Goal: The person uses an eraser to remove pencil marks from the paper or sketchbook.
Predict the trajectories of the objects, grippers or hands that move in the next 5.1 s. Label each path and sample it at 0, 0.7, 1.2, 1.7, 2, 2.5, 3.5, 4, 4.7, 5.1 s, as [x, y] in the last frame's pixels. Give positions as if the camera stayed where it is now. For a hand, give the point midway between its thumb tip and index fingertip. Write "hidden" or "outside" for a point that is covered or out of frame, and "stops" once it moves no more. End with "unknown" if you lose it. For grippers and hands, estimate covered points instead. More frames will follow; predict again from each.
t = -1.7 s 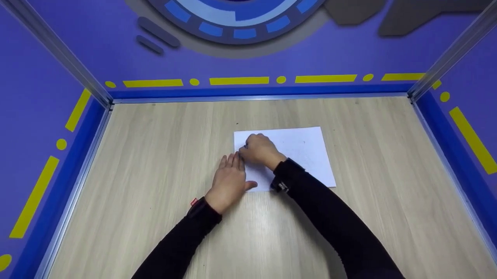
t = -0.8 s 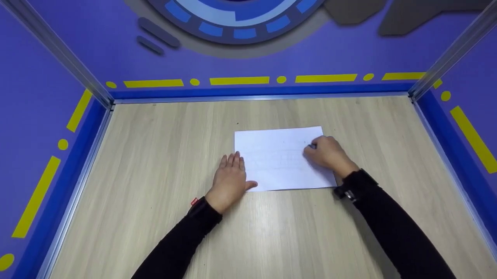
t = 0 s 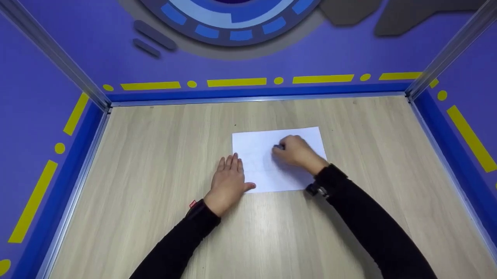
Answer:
small blue eraser: [279, 146] [247, 150] [262, 149] [309, 148] [316, 148] [268, 149] [283, 148] [320, 148] [260, 148] [260, 149]
right hand: [283, 154] [250, 158] [264, 156] [312, 156] [318, 156] [271, 157] [285, 156] [323, 156] [262, 156] [261, 154]

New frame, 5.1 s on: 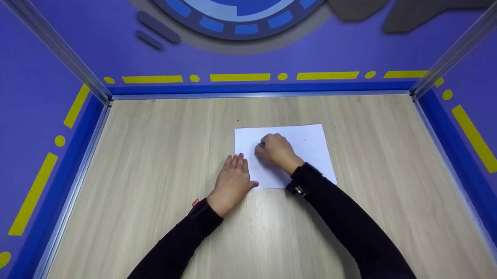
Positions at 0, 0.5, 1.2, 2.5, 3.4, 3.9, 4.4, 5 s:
small blue eraser: [262, 145] [307, 144] [317, 144] [322, 140] [319, 141] [268, 145] [252, 147] [308, 146]
right hand: [263, 151] [311, 152] [317, 150] [321, 151] [321, 149] [271, 154] [255, 153] [309, 156]

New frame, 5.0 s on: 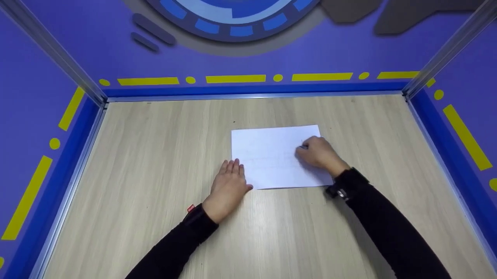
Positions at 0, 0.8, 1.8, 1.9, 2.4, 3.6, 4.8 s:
small blue eraser: [304, 146] [295, 146] [274, 149] [289, 149] [324, 150] [246, 150] [328, 150]
right hand: [305, 156] [296, 154] [277, 160] [293, 158] [326, 159] [249, 159] [329, 158]

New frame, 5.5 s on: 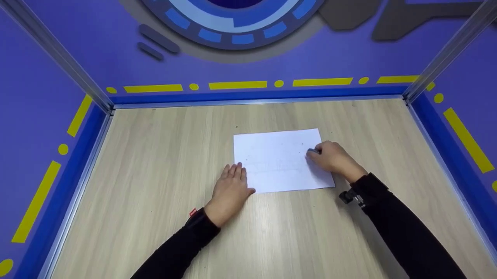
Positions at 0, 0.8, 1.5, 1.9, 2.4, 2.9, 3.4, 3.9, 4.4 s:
small blue eraser: [314, 151] [256, 156] [260, 154] [292, 153] [316, 153] [307, 151] [254, 155] [264, 150] [310, 147]
right hand: [316, 159] [260, 163] [264, 162] [295, 160] [319, 160] [309, 159] [259, 163] [266, 157] [313, 156]

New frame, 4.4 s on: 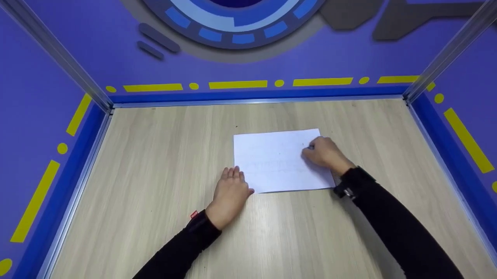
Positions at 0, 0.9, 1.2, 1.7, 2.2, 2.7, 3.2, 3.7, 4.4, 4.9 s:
small blue eraser: [311, 147] [296, 147] [263, 154] [253, 157] [297, 154] [322, 153] [280, 153] [244, 159] [282, 156] [320, 154]
right hand: [313, 156] [300, 155] [266, 162] [256, 166] [300, 163] [324, 162] [283, 161] [247, 169] [286, 165] [321, 163]

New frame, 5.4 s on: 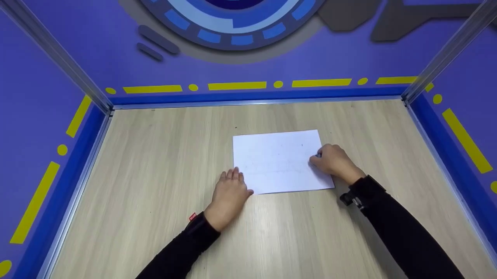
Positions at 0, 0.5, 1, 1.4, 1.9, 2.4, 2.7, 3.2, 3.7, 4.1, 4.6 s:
small blue eraser: [318, 155] [290, 154] [247, 161] [253, 161] [286, 159] [322, 158] [322, 158] [311, 156] [250, 157] [245, 158] [275, 157]
right hand: [319, 164] [292, 161] [251, 170] [254, 169] [290, 167] [323, 166] [324, 167] [312, 162] [253, 165] [249, 167] [277, 166]

